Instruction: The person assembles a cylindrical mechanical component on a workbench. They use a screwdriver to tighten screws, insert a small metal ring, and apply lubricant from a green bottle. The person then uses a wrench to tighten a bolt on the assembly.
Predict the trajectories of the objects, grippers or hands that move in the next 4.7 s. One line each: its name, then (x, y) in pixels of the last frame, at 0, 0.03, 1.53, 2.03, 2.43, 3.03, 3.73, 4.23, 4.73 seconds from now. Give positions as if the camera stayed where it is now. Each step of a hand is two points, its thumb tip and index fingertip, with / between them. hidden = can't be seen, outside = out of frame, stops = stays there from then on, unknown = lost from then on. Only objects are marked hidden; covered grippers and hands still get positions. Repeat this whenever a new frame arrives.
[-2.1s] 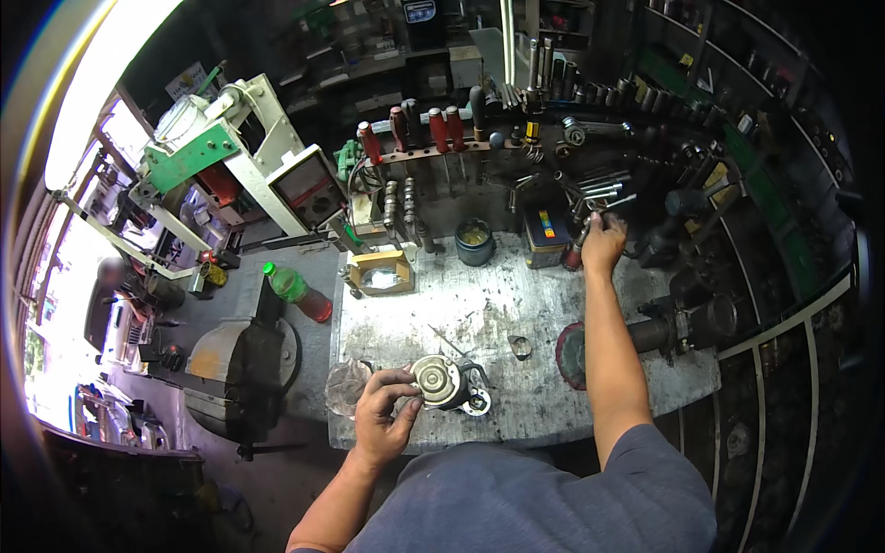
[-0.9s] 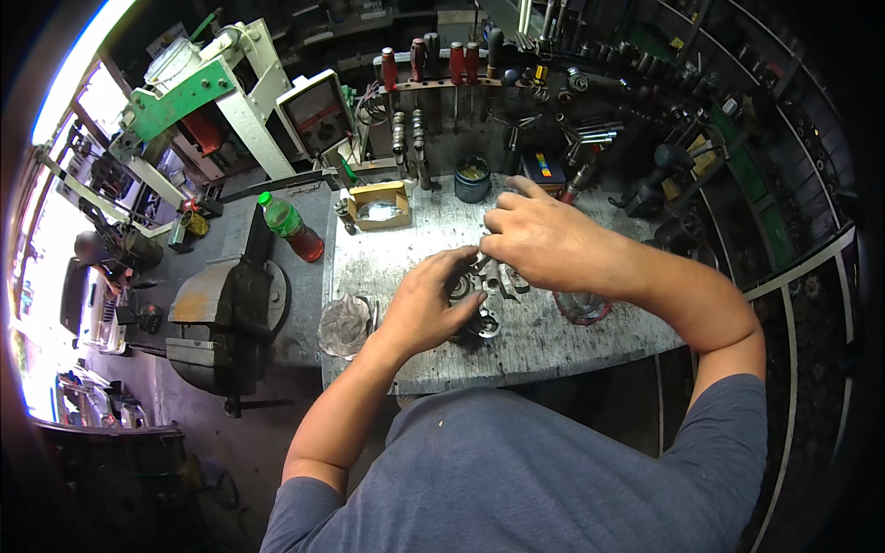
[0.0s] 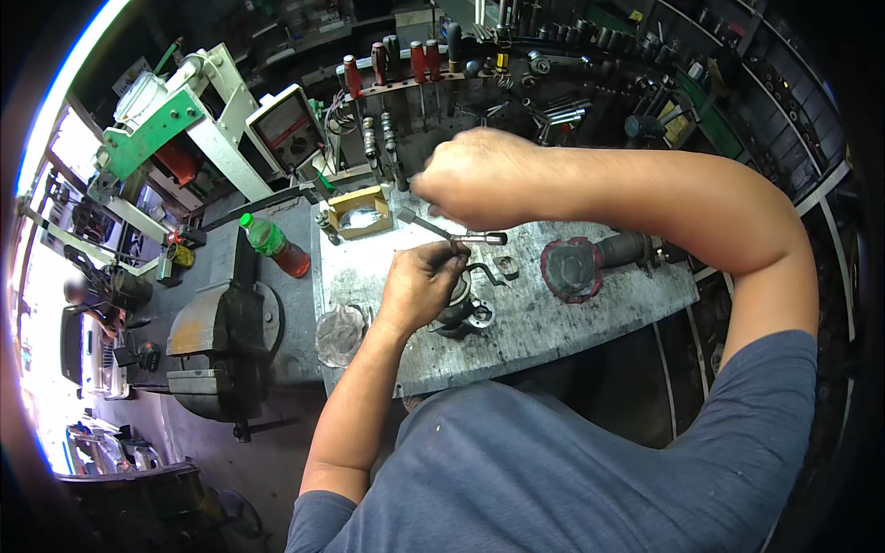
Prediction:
Y-shaped socket wrench: (454, 238) (454, 240) (484, 229) (477, 229) (471, 221) (473, 237) (444, 241) (461, 236) (471, 267)
left hand: (460, 259)/(462, 250) (460, 261)/(462, 252) (472, 254)/(475, 245) (476, 255)/(480, 245) (477, 255)/(479, 241) (467, 259)/(469, 252) (467, 258)/(469, 255) (466, 259)/(467, 251) (460, 265)/(463, 268)
right hand: (448, 212)/(451, 201) (436, 204)/(437, 192) (455, 231)/(440, 229) (476, 233)/(497, 218) (464, 226)/(488, 219) (450, 222)/(435, 208) (471, 237)/(473, 226) (429, 188)/(402, 173) (465, 254)/(461, 239)

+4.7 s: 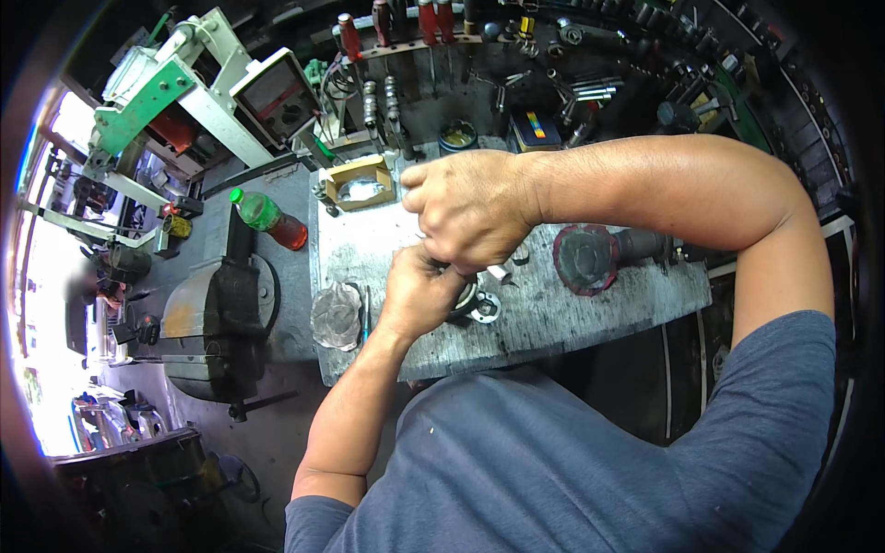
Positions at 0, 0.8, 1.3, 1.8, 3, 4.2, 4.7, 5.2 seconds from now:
Y-shaped socket wrench: (477, 265) (442, 314) (421, 272) (414, 275) (437, 272) (409, 282) (403, 285) (470, 313)
cylindrical starter motor: (466, 297) (452, 321) (452, 321) (452, 321) (452, 321) (452, 321) (460, 332) (453, 295)
left hand: (465, 261)/(468, 264) (436, 300)/(429, 275) (438, 295)/(439, 281) (441, 308)/(432, 274) (439, 303)/(434, 271) (440, 293)/(445, 276) (488, 306)/(475, 269) (482, 306)/(470, 245)
right hand: (471, 254)/(467, 236) (441, 300)/(437, 294) (432, 302)/(413, 278) (416, 312)/(403, 292) (423, 299)/(411, 277) (435, 291)/(452, 267) (443, 299)/(443, 279) (463, 288)/(463, 287)

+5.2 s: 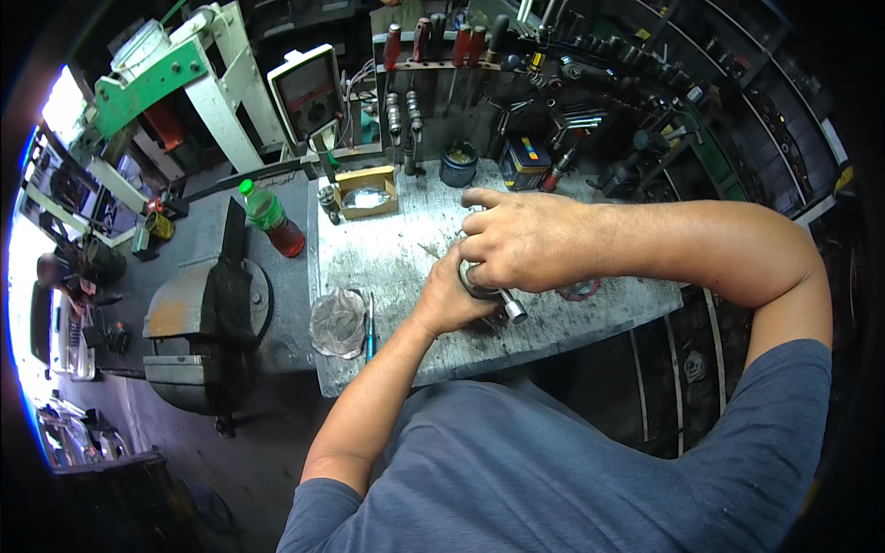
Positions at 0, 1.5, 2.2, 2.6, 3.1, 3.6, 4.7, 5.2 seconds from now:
Y-shaped socket wrench: (503, 297) (522, 307) (524, 281) (526, 291) (500, 319) (536, 260) (549, 270) (557, 269)
cylindrical starter motor: (478, 288) (498, 312) (482, 286) (489, 308) (486, 291) (483, 274) stops
left hand: (496, 303)/(483, 248) (513, 292)/(484, 248) (495, 302)/(486, 256) (501, 300)/(491, 272) (503, 299)/(491, 260) (495, 303)/(475, 244) (505, 305)/(477, 249) (504, 306)/(477, 248)
right hand: (498, 274)/(496, 274) (493, 284)/(502, 272) (493, 266)/(494, 268) (500, 277)/(509, 264) (495, 294)/(488, 283) (526, 242)/(521, 242) (534, 244)/(529, 243) (526, 250)/(525, 249)

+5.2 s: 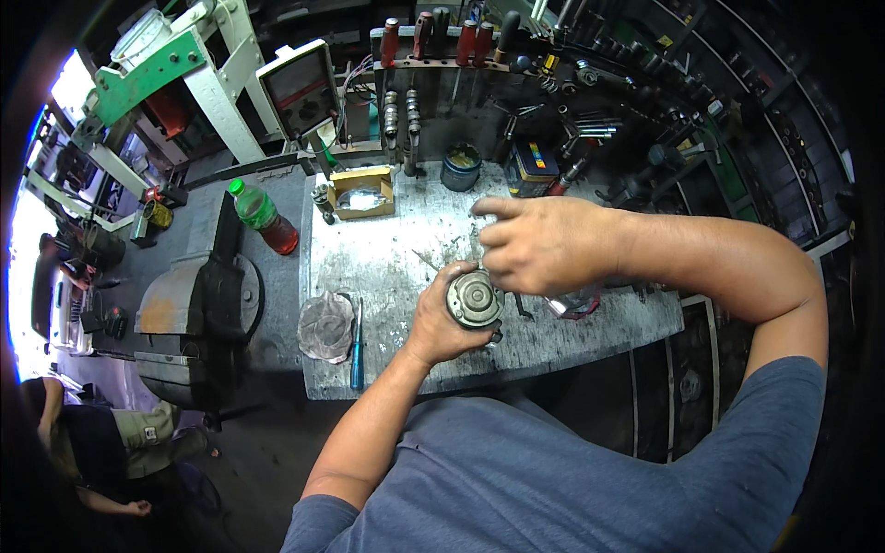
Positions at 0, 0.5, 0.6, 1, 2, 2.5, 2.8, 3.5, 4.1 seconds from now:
Y-shaped socket wrench: (550, 299) (511, 319) (506, 328) (544, 244) (533, 241) stops
cylindrical starter motor: (474, 300) (468, 309) (464, 313) (462, 310) (467, 310) (469, 303) (473, 307) (470, 303) (442, 318)
left hand: (492, 328)/(469, 264) (493, 329)/(461, 275) (488, 336)/(456, 277) (472, 342)/(442, 279) (416, 320)/(400, 296) (457, 307)/(448, 273) (484, 315)/(483, 295) (434, 329)/(418, 295) (451, 328)/(451, 296)
right hand: (518, 276)/(518, 274) (501, 289)/(512, 277) (497, 292)/(509, 283) (545, 240)/(525, 226) (500, 264)/(490, 256) (495, 297)/(486, 286) (510, 257)/(506, 247) (482, 216)/(479, 210) (468, 321)/(472, 312)

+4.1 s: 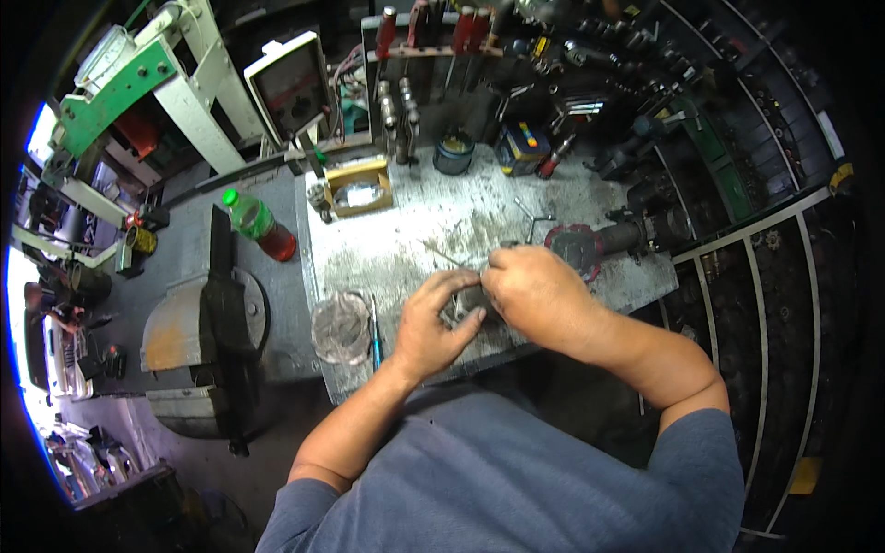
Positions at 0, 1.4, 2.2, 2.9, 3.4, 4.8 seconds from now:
cylindrical starter motor: (470, 304) (496, 290) stops
dirty grey rag: (342, 328) (337, 322) (302, 265) (412, 247) (344, 309) (354, 316)
folded pink banknote: hidden hidden hidden (748, 137) (748, 137) (628, 295)
left hand: (479, 313)/(476, 282) (338, 328)/(331, 321) (273, 269)/(306, 234) (355, 240)/(365, 234) (370, 328)/(326, 299) (358, 402)/(329, 384)
right hand: (496, 303)/(499, 294) (497, 317)/(488, 278) (486, 236)/(370, 264) (449, 327)/(382, 232) (684, 184)/(668, 170) (610, 289)/(609, 280)

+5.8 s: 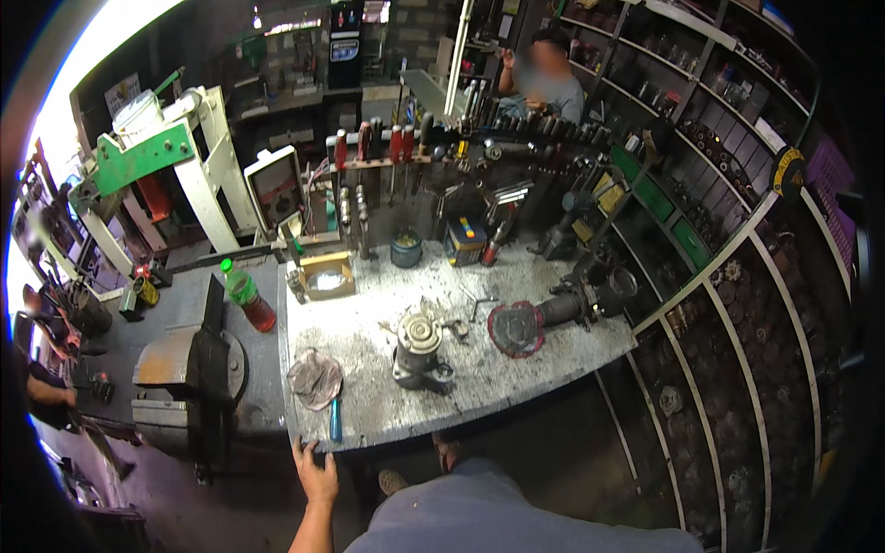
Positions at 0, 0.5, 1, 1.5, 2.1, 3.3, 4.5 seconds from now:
dirty grey rag: (315, 379) (315, 379) (315, 379) (315, 379) (315, 379) (320, 368) (294, 363)
left hand: (330, 458)/(315, 442) (335, 461)/(323, 446) (341, 465)/(330, 450) (348, 443)/(336, 428) (352, 229)/(340, 200) (317, 395)/(298, 373) (360, 536)/(345, 537)
right hand: (520, 470)/(517, 473) (521, 478)/(519, 481) (514, 472)/(514, 475) (503, 444)/(505, 448) (523, 459)/(529, 464) (534, 339)/(538, 323) (396, 127)/(389, 108)

